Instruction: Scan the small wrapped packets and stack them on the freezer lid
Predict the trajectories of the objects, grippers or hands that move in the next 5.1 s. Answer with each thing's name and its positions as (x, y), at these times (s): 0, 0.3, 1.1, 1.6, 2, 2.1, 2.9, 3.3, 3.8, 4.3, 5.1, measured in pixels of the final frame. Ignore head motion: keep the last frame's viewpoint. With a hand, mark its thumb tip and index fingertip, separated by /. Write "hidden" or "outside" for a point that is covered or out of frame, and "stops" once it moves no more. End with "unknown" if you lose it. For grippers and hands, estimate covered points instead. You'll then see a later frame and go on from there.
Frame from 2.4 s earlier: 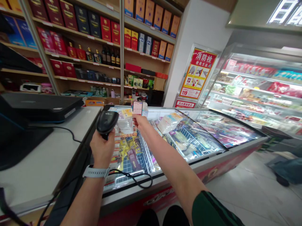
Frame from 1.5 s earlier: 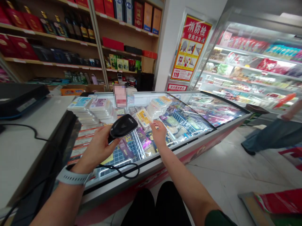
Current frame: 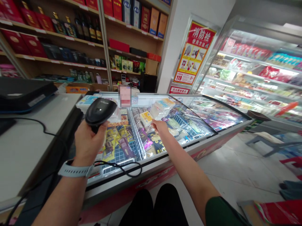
black handheld barcode scanner: (100, 112) (73, 109) (63, 110) (98, 113) (125, 124) (127, 125) (129, 127) (130, 128) (122, 121) (72, 109) (63, 110)
wrapped packet with purple label: (106, 103) (106, 103) (106, 103) (138, 111) (151, 118) (151, 119) (151, 118) (151, 119) (151, 118) (147, 118) (145, 117)
left hand: (107, 123)/(100, 123) (88, 117)/(79, 115) (77, 117)/(73, 116) (104, 122)/(100, 122) (122, 133)/(120, 131) (125, 135)/(123, 133) (127, 137)/(125, 133) (126, 138)/(126, 132) (122, 131)/(118, 131) (86, 117)/(78, 115) (77, 117)/(73, 117)

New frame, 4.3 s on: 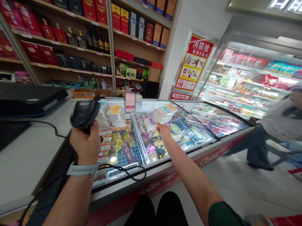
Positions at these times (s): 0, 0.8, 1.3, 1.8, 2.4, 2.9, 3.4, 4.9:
black handheld barcode scanner: (85, 114) (77, 114) (80, 115) (118, 120) (136, 132) (137, 133) (137, 133) (74, 115)
wrapped packet with yellow label: (115, 110) (115, 110) (118, 111) (154, 120) (153, 123) (151, 123) stops
left hand: (97, 121)/(89, 119) (90, 121)/(85, 121) (92, 121)/(87, 120) (121, 130)/(117, 128) (133, 141)/(131, 138) (134, 142)/(132, 137) (133, 142)/(132, 137) (86, 121)/(81, 119)
right hand: (157, 122)/(157, 123) (117, 110)/(122, 118) (124, 111)/(126, 116) (161, 125)/(160, 126) (160, 127)/(159, 127) (159, 127)/(158, 127) (159, 127)/(158, 127) (122, 113)/(126, 120)

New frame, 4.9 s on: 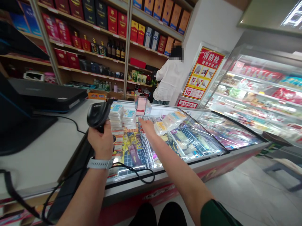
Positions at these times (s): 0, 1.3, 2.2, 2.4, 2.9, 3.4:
black handheld barcode scanner: (99, 114) (127, 120) (148, 133) (148, 134) stops
wrapped packet with blue label: (129, 114) (165, 129) stops
left hand: (108, 121)/(103, 119) (131, 129)/(126, 128) (146, 142)/(142, 141) (147, 141)/(143, 141) (146, 143)/(144, 141) (146, 143)/(146, 140)
right hand: (135, 116)/(138, 123) (173, 132)/(171, 134) stops

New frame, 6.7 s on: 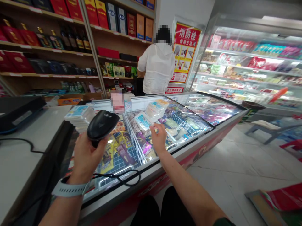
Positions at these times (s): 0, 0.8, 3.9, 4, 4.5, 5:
black handheld barcode scanner: hidden (124, 135) hidden (92, 124) (120, 133) (122, 134)
wrapped packet with yellow label: hidden (107, 120) (133, 123) (139, 123) (143, 125) (143, 125)
right hand: (151, 126)/(152, 126) (151, 126)/(152, 126) (142, 127)/(144, 127) (148, 128)/(150, 127) (151, 128)/(152, 128) (151, 128)/(152, 128)

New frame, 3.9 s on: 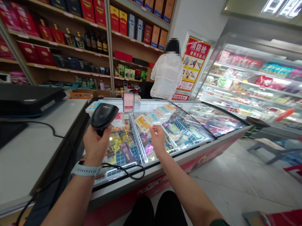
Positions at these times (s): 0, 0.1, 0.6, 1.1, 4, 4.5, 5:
black handheld barcode scanner: hidden (111, 119) (132, 130) (134, 131) hidden hidden (86, 115)
wrapped packet with yellow label: (144, 123) (149, 124) (151, 125) (151, 125) (153, 116) stops
wrapped packet with red label: (118, 117) (118, 117) (118, 117) (118, 117) (118, 117) (119, 117) (131, 124)
right hand: (151, 127)/(151, 128) (156, 129)/(157, 129) (158, 130)/(159, 129) (158, 130)/(158, 130) (125, 120)/(128, 126) (122, 118)/(123, 119) (138, 125)/(139, 129)

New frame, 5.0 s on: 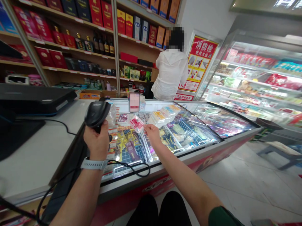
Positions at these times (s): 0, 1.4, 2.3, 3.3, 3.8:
black handheld barcode scanner: (97, 114) (140, 130) (140, 132) (106, 114) hidden
wrapped packet with red label: (137, 124) (154, 124) (154, 125) (160, 115) (160, 114)
left hand: (108, 121)/(101, 117) (138, 139)/(136, 136) (139, 139)/(138, 135) (114, 122)/(109, 119) unknown
right hand: (144, 125)/(144, 128) (162, 128)/(162, 129) (162, 128)/(162, 129) (166, 112)/(167, 120) (139, 122)/(141, 128)

